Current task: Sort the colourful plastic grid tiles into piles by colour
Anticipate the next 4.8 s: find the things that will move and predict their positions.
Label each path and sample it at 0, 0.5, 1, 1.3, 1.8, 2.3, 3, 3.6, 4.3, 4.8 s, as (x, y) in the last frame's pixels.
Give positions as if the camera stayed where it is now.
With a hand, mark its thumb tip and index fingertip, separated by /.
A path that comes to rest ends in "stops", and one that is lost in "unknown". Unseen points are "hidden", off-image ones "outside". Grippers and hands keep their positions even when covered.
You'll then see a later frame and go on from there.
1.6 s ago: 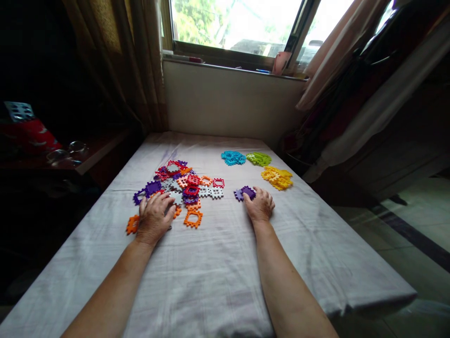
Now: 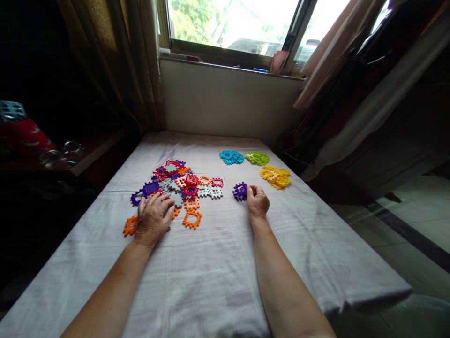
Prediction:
red window tile: (190, 191) (190, 191) (190, 191) (190, 191) (213, 193) hidden hidden (221, 200) stops
purple grid tile: hidden hidden hidden hidden (190, 193) (190, 193) (197, 195) (237, 184) (248, 188) (249, 189)
right hand: (249, 187)/(248, 188) (246, 193)/(246, 190) (242, 189)/(239, 187) (203, 195)/(198, 188) (215, 199)/(213, 196) (194, 196)/(193, 196) (205, 198)/(201, 198) (242, 186)/(241, 184) (252, 190)/(250, 187) (190, 205)/(191, 195)

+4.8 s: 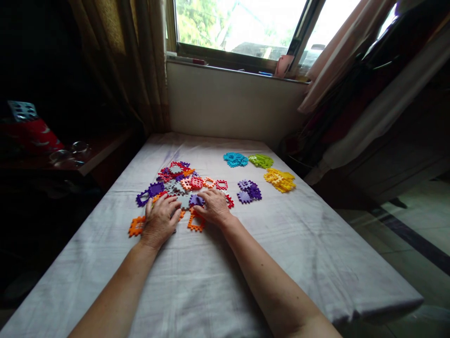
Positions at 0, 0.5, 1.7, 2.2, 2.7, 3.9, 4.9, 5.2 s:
purple square tile: (196, 200) (229, 189) (246, 194) (249, 190) (249, 190) (249, 190) hidden hidden
purple open frame tile: (143, 199) (143, 199) (142, 197) (161, 181) (219, 196) (258, 191) (259, 186) hidden
purple square tile: (155, 190) (155, 190) (155, 190) (155, 190) (155, 190) (154, 181) (237, 183) (251, 186)
left hand: (179, 209)/(181, 205) (179, 209)/(182, 205) (145, 200)/(136, 194) (162, 185)/(158, 177) (214, 200)/(216, 196) (148, 181)/(143, 180) (205, 199)/(209, 188) (196, 198)/(199, 191)
right hand: (194, 207)/(196, 197) (226, 194)/(229, 184) (243, 195)/(241, 190) (237, 195)/(233, 192) (222, 201)/(218, 197) (266, 196)/(264, 190) (244, 190)/(239, 187) (259, 189)/(257, 187)

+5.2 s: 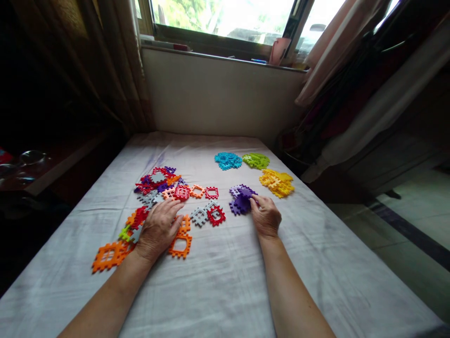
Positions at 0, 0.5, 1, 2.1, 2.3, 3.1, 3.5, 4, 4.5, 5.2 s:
purple square tile: hidden hidden (172, 187) (171, 189) (183, 184) (242, 191) stops
purple square tile: hidden hidden hidden hidden (171, 194) (171, 194) (171, 194) (171, 194) (172, 194) (206, 180)
left hand: (180, 215)/(184, 205) (175, 213)/(177, 211) (106, 200)/(107, 202) (115, 202)/(118, 202) stops
right hand: (254, 198)/(251, 195) (239, 201)/(233, 197) (164, 201)/(168, 187) (175, 192)/(173, 191) (189, 187)/(185, 187) (247, 186)/(244, 184) (230, 179)/(224, 178) (173, 200)/(176, 201) (171, 201)/(174, 198) (210, 182)/(206, 174)

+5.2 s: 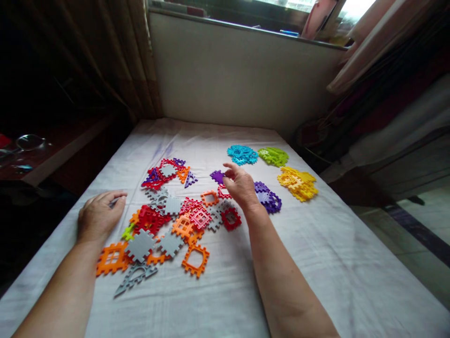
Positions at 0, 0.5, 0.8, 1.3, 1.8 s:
purple square tile: (219, 177) (247, 189) stops
purple triangular tile: (191, 179) (191, 179) (191, 179) (189, 179) (260, 174)
right hand: (224, 179)/(219, 169) (261, 191)/(247, 192) (239, 184)/(229, 183) (184, 186)/(194, 180) (253, 181)/(257, 175)

